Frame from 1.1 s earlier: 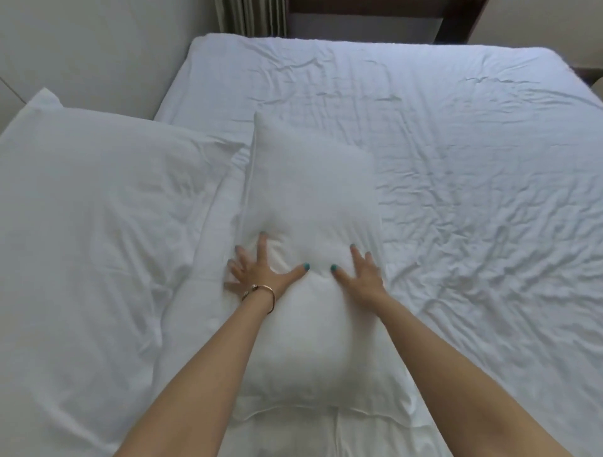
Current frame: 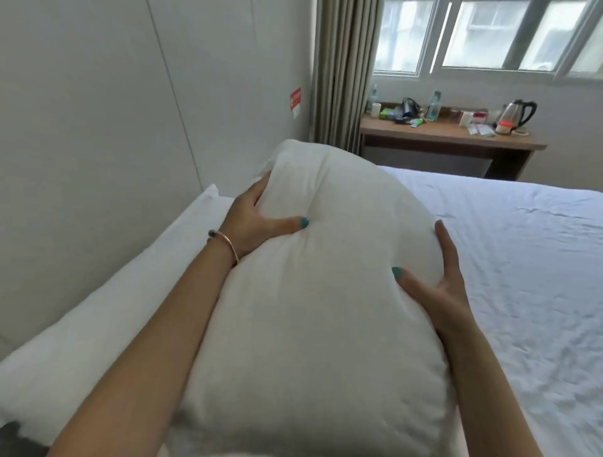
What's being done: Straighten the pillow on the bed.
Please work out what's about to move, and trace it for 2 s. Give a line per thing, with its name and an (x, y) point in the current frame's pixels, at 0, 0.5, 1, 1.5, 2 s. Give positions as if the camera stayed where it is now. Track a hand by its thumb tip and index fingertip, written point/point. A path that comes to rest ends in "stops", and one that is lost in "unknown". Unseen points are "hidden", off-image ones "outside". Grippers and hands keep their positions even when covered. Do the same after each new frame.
white pillow: (325, 292) (128, 290) (149, 288) (149, 278) (160, 292)
left hand: (309, 223)/(280, 172) (89, 219)/(78, 188) (119, 221)/(95, 225) (122, 220)/(100, 204) (162, 238)/(150, 217)
right hand: (389, 271)/(438, 217) (141, 288)/(205, 222) (199, 254)/(260, 240) (191, 266)/(232, 227) (205, 279)/(208, 250)

